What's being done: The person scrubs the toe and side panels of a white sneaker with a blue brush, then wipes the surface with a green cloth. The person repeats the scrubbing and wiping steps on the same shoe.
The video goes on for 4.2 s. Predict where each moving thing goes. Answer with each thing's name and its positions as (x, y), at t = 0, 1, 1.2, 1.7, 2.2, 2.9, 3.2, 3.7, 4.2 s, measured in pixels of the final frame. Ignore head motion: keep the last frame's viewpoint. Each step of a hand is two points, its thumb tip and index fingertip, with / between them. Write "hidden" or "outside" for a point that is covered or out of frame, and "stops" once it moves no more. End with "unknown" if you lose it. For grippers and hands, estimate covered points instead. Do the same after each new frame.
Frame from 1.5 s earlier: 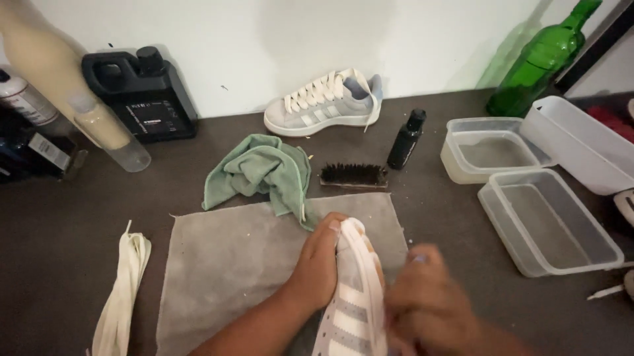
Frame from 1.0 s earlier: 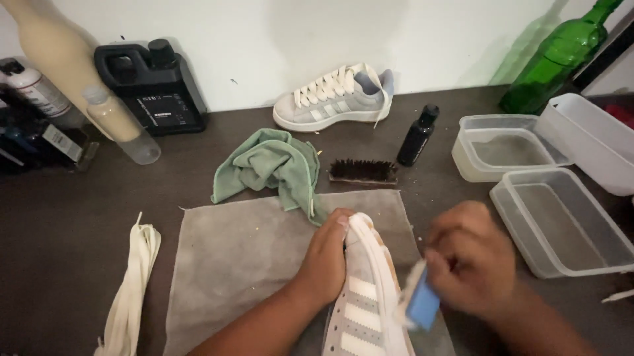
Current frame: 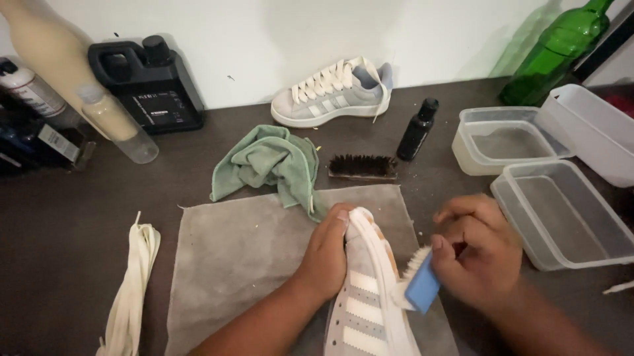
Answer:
unlaced white and grey sneaker: (369, 293) (376, 294) (367, 291) (376, 296) (369, 291) (379, 301) (370, 310) (381, 293) (382, 294)
blue brush with red handle: (420, 282) (420, 257) (397, 327) (420, 249) (390, 308) (393, 263) (389, 290) (391, 221) (390, 210)
left hand: (342, 216)/(364, 219) (352, 216)/(370, 225) (350, 215)/(368, 225) (355, 219)/(377, 226) (354, 215)/(374, 227) (357, 215)/(374, 229) (357, 214)/(375, 229) (355, 216)/(372, 231) (356, 217)/(369, 235)
right hand: (437, 234)/(446, 247) (442, 213)/(447, 229) (405, 282)/(410, 288) (444, 210)/(451, 226) (404, 264)/(412, 271) (405, 220)/(406, 235) (393, 240)/(400, 257) (409, 191)/(411, 194) (404, 178)/(411, 192)

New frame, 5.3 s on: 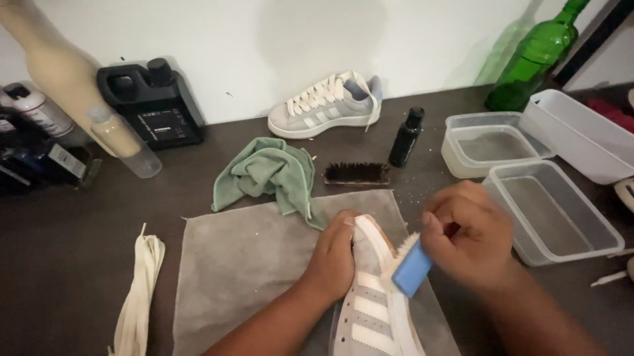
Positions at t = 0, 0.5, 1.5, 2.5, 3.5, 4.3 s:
unlaced white and grey sneaker: (373, 295) (368, 295) (370, 296) (368, 297) (368, 269) (383, 280)
blue brush with red handle: (412, 267) (425, 338) (425, 332) (414, 231) (396, 237) (396, 237)
green cloth: (268, 175) (268, 175) (268, 175) (268, 175) (268, 175) (338, 142)
left hand: (347, 220)/(363, 232) (347, 221)/(365, 232) (346, 222)/(366, 231) (342, 223)/(362, 228) (339, 220)/(349, 233) (363, 244)/(365, 225)
right hand: (424, 215)/(440, 234) (399, 295)/(418, 294) (408, 279)/(423, 287) (425, 191)/(439, 220) (335, 179)/(332, 154) (328, 119)/(321, 124)

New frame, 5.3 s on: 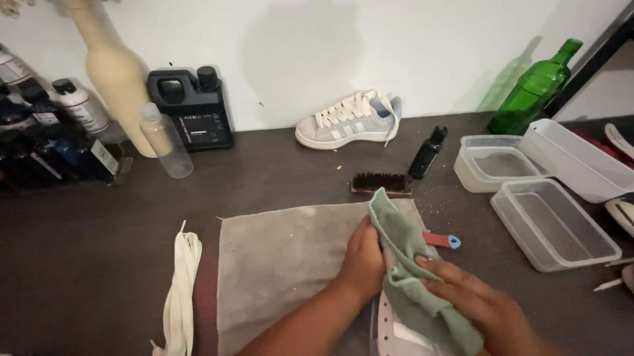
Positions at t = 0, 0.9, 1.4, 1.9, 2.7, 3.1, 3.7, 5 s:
unlaced white and grey sneaker: (396, 321) (411, 294) (409, 320) (403, 297) (405, 298) (404, 297) (410, 292) (396, 276)
blue brush with red handle: (433, 239) (433, 239) (433, 239) (433, 239) (433, 239) (433, 239) (433, 239) (413, 228)
green cloth: (416, 272) (573, 289) (404, 249) (441, 299) (430, 233) (450, 321) (533, 267) (311, 213)
left hand: (380, 229)/(394, 227) (373, 223)/(390, 232) (382, 230)/(393, 229) (373, 224)/(384, 235) (369, 225)/(388, 233) (375, 227)/(386, 234) (376, 223)/(390, 230) (367, 225)/(378, 225)
right hand: (441, 341)/(421, 286) (518, 261)/(500, 233) (403, 241)/(385, 213) (460, 354)/(430, 317) (452, 286)/(429, 247) outside/(441, 355) (579, 251)/(548, 211) (421, 241)/(415, 225)

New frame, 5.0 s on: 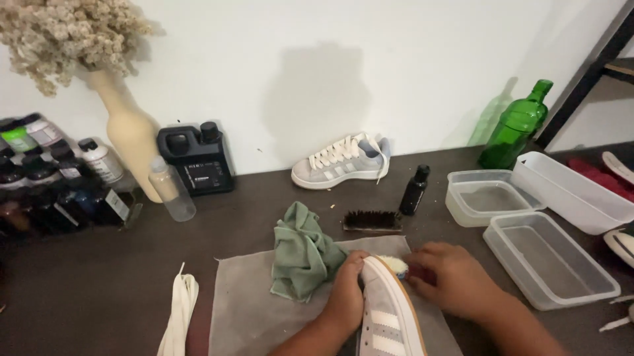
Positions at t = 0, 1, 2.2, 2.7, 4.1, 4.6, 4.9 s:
unlaced white and grey sneaker: (388, 316) (387, 326) (391, 328) (378, 324) (396, 323) stops
blue brush with red handle: (398, 267) (444, 346) (427, 297) (429, 313) (385, 266) (380, 248) (380, 250)
left hand: (358, 264)/(369, 264) (371, 260)/(372, 272) (371, 259)/(377, 272) (368, 261)/(378, 271) (371, 269)/(380, 260) (364, 276)/(374, 274) (361, 277)/(370, 265)
right hand: (410, 280)/(404, 263) (422, 309)/(438, 305) (409, 252)/(424, 255) (402, 311)/(422, 308) (381, 229)/(390, 236) (383, 220)/(394, 225) (382, 220)/(395, 225)

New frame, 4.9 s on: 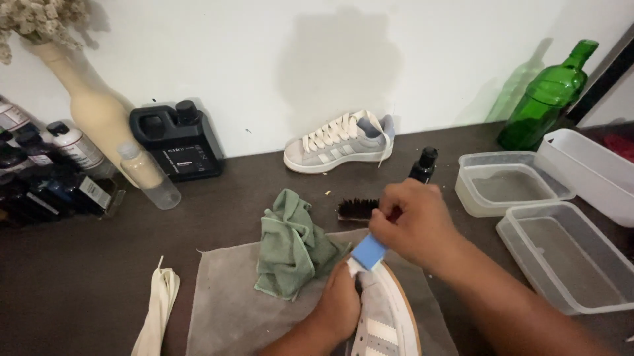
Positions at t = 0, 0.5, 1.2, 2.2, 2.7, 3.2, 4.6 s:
unlaced white and grey sneaker: (384, 322) (383, 325) (378, 325) (375, 327) (375, 330) (376, 331) (376, 337)
blue brush with red handle: (369, 251) (392, 290) (411, 326) (416, 354) (416, 350) (415, 350) outside
left hand: (354, 273)/(364, 259) (354, 259)/(376, 271) (355, 265)/(371, 271) (349, 259)/(369, 270) stops
right hand: (374, 215)/(389, 221) (373, 248)/(387, 253) (386, 275)/(400, 281) (425, 315)/(436, 315) (436, 306)/(450, 321) (434, 303)/(445, 314) (431, 314)/(439, 319)

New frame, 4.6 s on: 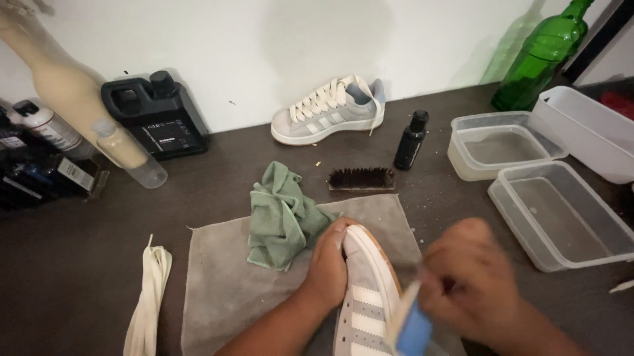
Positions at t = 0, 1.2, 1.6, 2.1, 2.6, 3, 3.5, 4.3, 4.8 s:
unlaced white and grey sneaker: (369, 299) (370, 299) (371, 298) (370, 297) (373, 295) (373, 289) (370, 283) stops
blue brush with red handle: (412, 325) (417, 334) (406, 310) (403, 295) (422, 294) (417, 269) (410, 300) (407, 278) (411, 290)
right hand: (420, 272)/(428, 276) (411, 286)/(419, 287) (417, 259)/(431, 271) (421, 245)/(438, 264) (427, 233)/(447, 265) (428, 285)/(406, 248) (427, 305)/(402, 280) (427, 288)/(407, 262) (430, 299)/(417, 285)

